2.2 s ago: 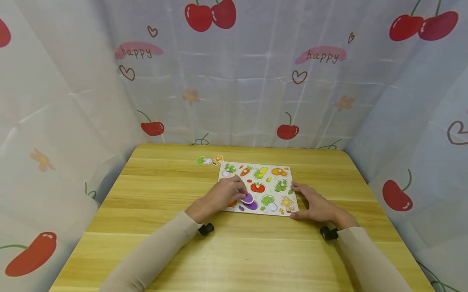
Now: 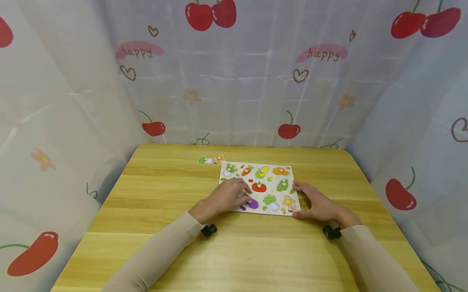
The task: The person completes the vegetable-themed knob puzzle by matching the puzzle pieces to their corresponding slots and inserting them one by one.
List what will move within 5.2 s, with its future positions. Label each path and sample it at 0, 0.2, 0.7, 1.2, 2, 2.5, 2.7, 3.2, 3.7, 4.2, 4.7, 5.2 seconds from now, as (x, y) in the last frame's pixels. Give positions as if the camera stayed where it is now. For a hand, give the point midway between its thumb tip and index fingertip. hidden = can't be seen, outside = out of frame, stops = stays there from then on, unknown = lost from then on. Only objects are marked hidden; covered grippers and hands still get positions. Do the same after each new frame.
green and white cabbage puzzle piece: (205, 161) (205, 161) (205, 161) (205, 161) (206, 161) (204, 163) (204, 164) (203, 165) (204, 165) (209, 165) (215, 166) (221, 167)
left hand: (253, 197) (249, 191) (232, 171) (219, 160) (211, 161) (207, 162) (206, 163) (205, 163) (207, 164) (212, 164) (219, 165) (226, 167)

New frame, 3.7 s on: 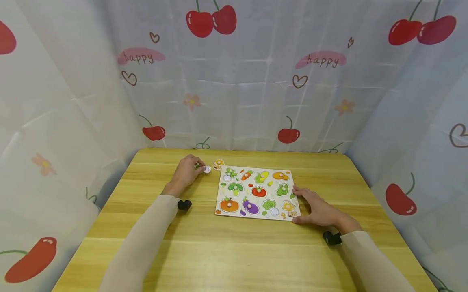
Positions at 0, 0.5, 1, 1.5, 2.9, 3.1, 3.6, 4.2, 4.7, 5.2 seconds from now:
green and white cabbage puzzle piece: (204, 169) (209, 169) (215, 170) (221, 171) (250, 186) (254, 190) (265, 198) (270, 206) stops
left hand: (207, 168) (212, 169) (219, 169) (225, 171) (254, 185) (259, 189) (270, 197) (276, 204) (276, 207) (277, 208)

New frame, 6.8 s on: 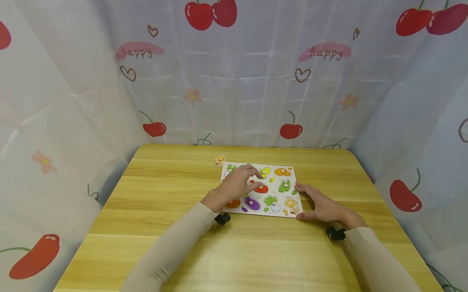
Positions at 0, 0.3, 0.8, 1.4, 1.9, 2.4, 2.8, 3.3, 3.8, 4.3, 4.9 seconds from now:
orange mushroom puzzle piece: (220, 161) (220, 161) (220, 161) (220, 160) (218, 161) (214, 167) (213, 168) (213, 169) (214, 170) (223, 168) (240, 175)
left hand: (263, 182) (249, 171) (227, 160) (223, 161) (221, 162) (217, 166) (217, 167) (216, 167) (217, 168) (226, 165) (243, 174)

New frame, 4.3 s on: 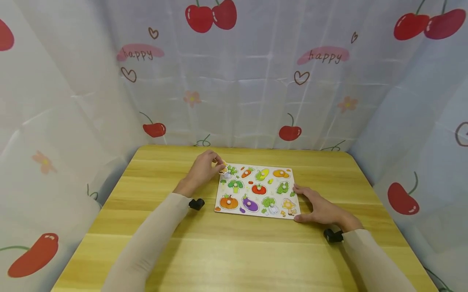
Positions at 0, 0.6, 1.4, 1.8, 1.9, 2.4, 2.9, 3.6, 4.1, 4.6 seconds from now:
orange mushroom puzzle piece: (222, 169) (238, 176) (262, 193) (272, 201) (275, 202) (283, 206) (288, 209) stops
left hand: (225, 166) (241, 175) (266, 191) (276, 197) (278, 198) (287, 202) (291, 205) stops

